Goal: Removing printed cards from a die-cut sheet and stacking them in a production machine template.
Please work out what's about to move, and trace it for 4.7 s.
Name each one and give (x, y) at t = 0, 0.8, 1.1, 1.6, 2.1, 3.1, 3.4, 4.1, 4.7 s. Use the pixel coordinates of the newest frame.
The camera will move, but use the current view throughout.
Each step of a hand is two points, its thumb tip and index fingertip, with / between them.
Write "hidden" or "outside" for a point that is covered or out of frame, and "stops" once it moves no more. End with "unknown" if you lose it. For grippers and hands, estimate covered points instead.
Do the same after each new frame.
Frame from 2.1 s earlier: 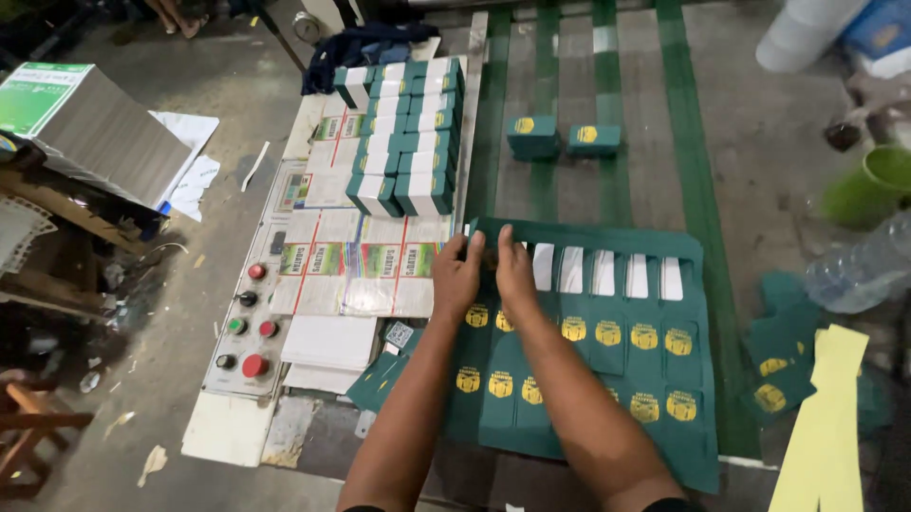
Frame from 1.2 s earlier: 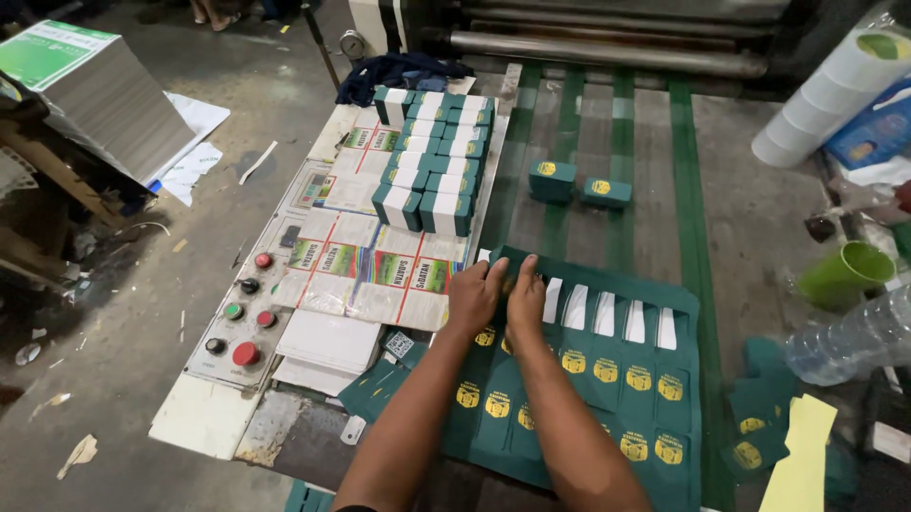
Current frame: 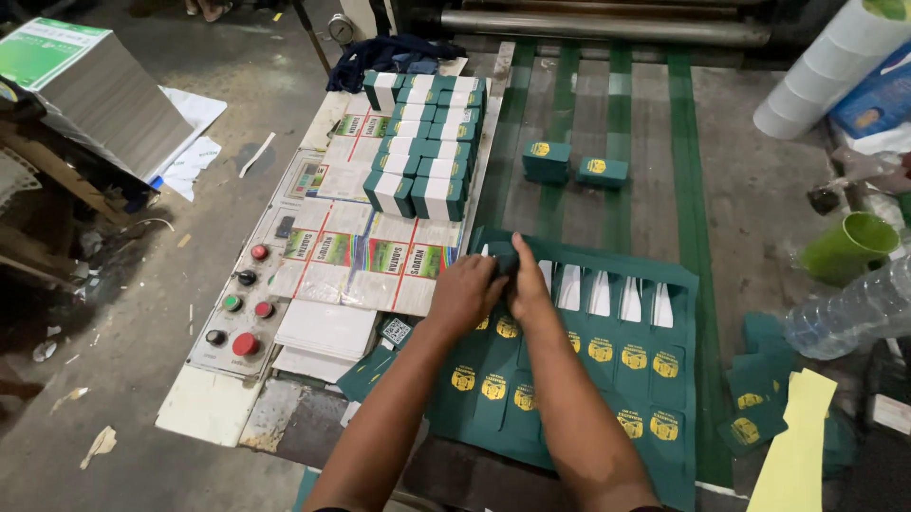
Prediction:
bunch of green printed cards: (503, 260) (490, 333) (485, 333) (482, 323) (540, 337) (543, 391) (496, 404) (390, 416) outside
single green card with yellow logo: hidden hidden hidden hidden hidden hidden hidden (478, 368) (763, 421)
left hand: (505, 281)/(492, 270) (483, 334)/(476, 350) (477, 330)/(473, 345) (477, 327)/(479, 336) (474, 317)/(489, 324) (484, 464)/(496, 381) (503, 427)/(504, 376) (360, 387)/(401, 376) outside
right hand: (522, 234)/(504, 247) (495, 264)/(494, 265) (531, 274)/(528, 267) (489, 344)/(504, 313) (545, 357)/(547, 335) (554, 408)/(551, 385) (514, 424)/(521, 405) (487, 385)/(493, 372) (768, 407)/(774, 399)

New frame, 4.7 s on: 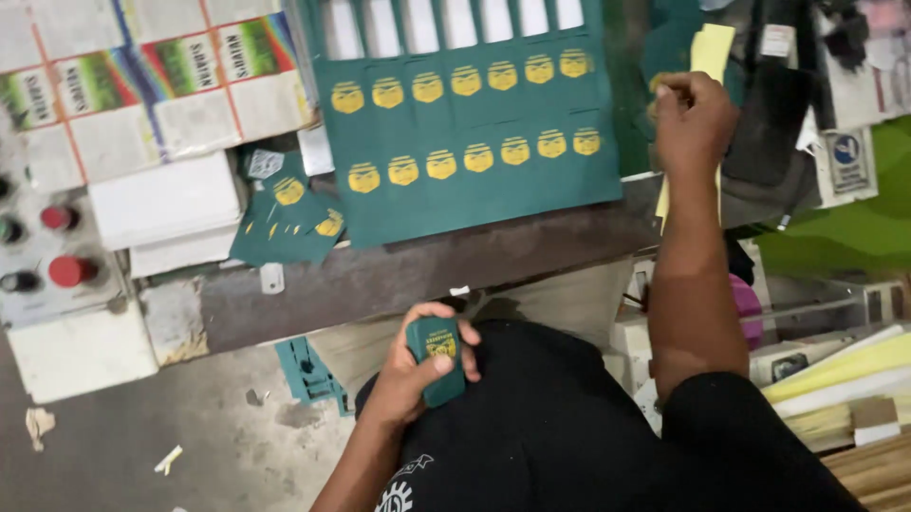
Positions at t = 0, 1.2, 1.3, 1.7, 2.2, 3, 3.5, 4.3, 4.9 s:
bunch of green printed cards: (437, 356) (438, 250) (442, 248) (447, 241) (454, 181) (480, 244) (485, 306) (466, 327) (461, 338)
single green card with yellow logo: (663, 107) (542, 190) (491, 225) hidden hidden hidden hidden hidden hidden
left hand: (448, 358)/(449, 315) (365, 239)/(423, 199) (380, 244)/(422, 199) (441, 223)/(429, 197) (450, 205)/(449, 163) (442, 241)/(442, 218) (430, 297)/(460, 275) (433, 278)/(465, 287) (444, 290)/(465, 296)
right hand: (669, 89)/(674, 79) (569, 208)/(581, 189) (519, 238)/(527, 220) (469, 258)/(461, 212) (482, 200)/(467, 159) (513, 264)/(497, 222) (517, 306)/(493, 274) (515, 316)/(502, 308) (518, 320)/(499, 314)

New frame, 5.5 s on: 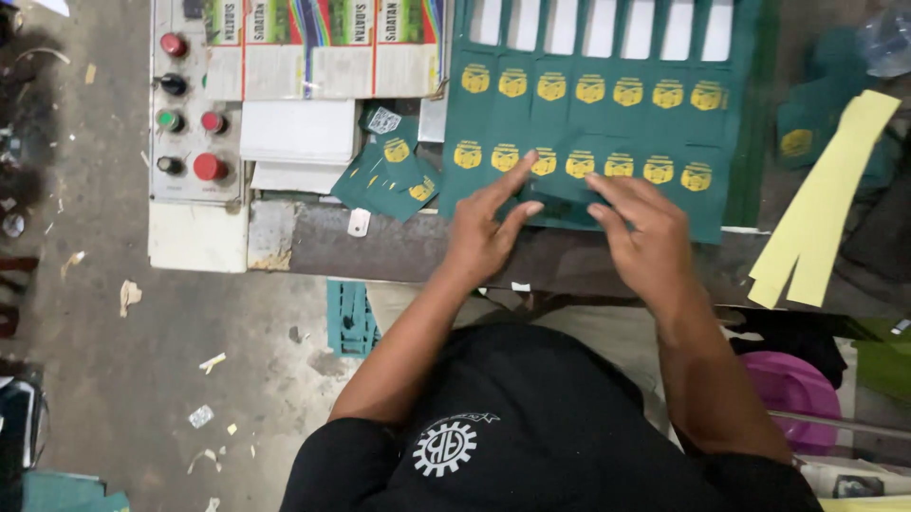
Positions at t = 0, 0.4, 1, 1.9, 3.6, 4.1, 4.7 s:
stack of green die-cut sheets: (589, 102) (589, 102) (589, 102) (589, 102) (589, 102) (576, 78) (571, 76)
bunch of green printed cards: (561, 203) (558, 172) (562, 179) (575, 189) hidden hidden hidden
left hand: (536, 209)/(531, 159) (526, 190)/(534, 152) (525, 192)/(533, 153) (550, 211)/(538, 193) (526, 131)/(513, 112) (535, 124)/(518, 101) (472, 208)/(428, 118)
right hand: (594, 207)/(590, 176) (589, 188)/(575, 158) (602, 194)/(587, 157) (589, 201)/(587, 163) outside (679, 134)/(701, 108) (661, 224)/(724, 140)

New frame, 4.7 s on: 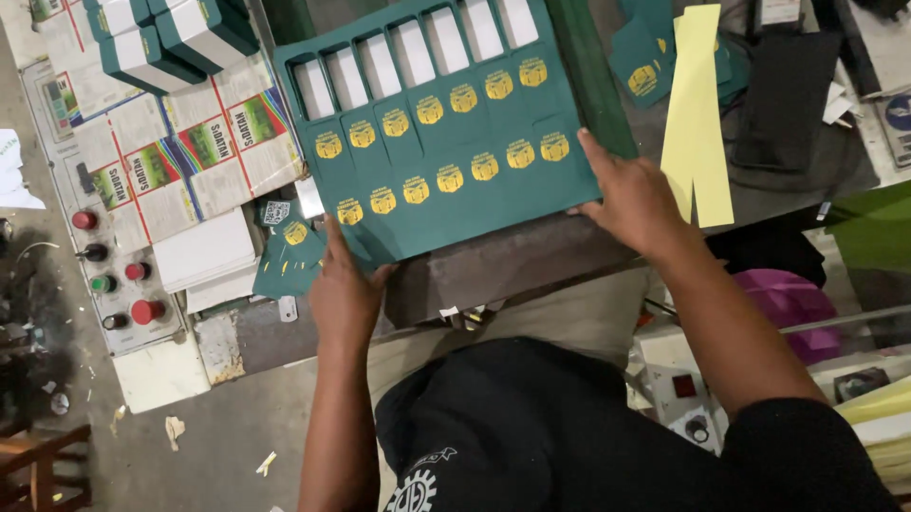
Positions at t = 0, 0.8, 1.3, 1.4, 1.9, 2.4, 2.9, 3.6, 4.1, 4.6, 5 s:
stack of green die-cut sheets: (431, 125) (437, 123) (421, 127) (421, 127) (421, 127) (421, 127) (421, 127) (410, 138) stops
left hand: (396, 271)/(319, 215) (382, 268)/(333, 210) (408, 192)/(355, 132) (453, 118)/(425, 68) (513, 35)/(501, 30) (512, 42)/(495, 42) (513, 39)/(495, 41) (510, 31)/(492, 34) (509, 32)/(490, 33) (505, 29)/(486, 19) (508, 32)/(490, 18)
right hand: (571, 217)/(585, 126) (578, 208)/(581, 139) (552, 213)/(558, 161) (552, 215)/(558, 163) (552, 227)/(558, 179) (589, 130)/(602, 95) (561, 48)/(572, 44) (566, 44)/(561, 42) (564, 43)/(574, 47) (561, 27)/(552, 46) (556, 15)/(546, 47)

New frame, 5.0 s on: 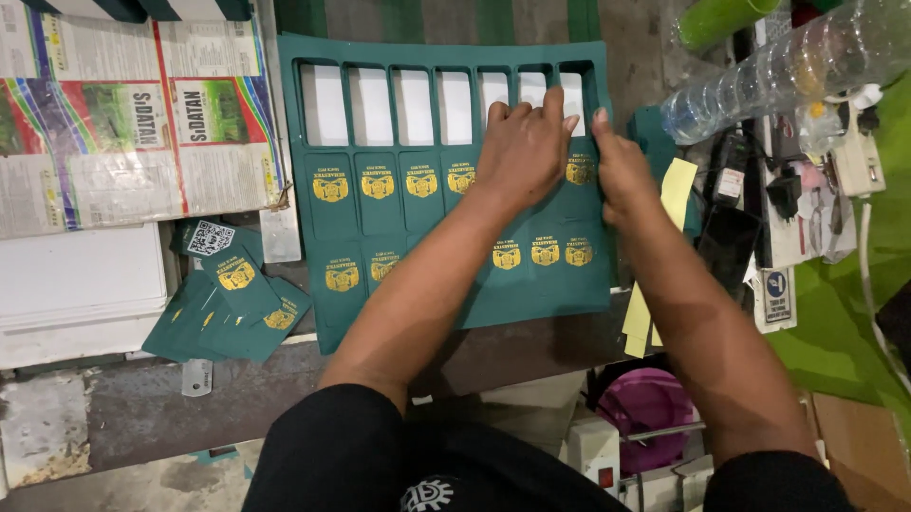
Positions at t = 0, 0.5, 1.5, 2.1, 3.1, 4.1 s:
bunch of green printed cards: (579, 174) (583, 181) (586, 181) (599, 157) (597, 178) (602, 201)
left hand: (574, 120)/(558, 96) (577, 118)/(551, 99) (573, 116)/(562, 115) (600, 176)/(589, 145) (598, 209)/(594, 176) (569, 124)/(586, 119)
right hand: (599, 116)/(569, 133) (612, 117)/(575, 142) (624, 118)/(589, 120) (617, 122)/(597, 124) (661, 103)/(576, 116) (612, 216)/(618, 193)

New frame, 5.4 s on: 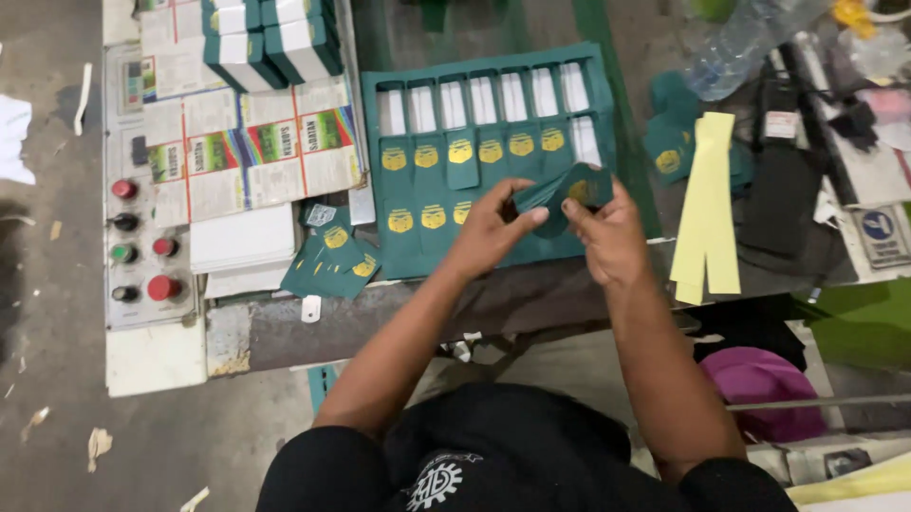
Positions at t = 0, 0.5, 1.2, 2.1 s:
bunch of green printed cards: (565, 193) (541, 221) (532, 222) (519, 341)
left hand: (541, 209)/(538, 190) (517, 240)/(517, 199) (512, 236)/(496, 193) (473, 332)/(505, 317)
right hand: (568, 203)/(582, 174) (545, 237)/(559, 191) (553, 230)/(555, 192) (555, 336)/(530, 314)

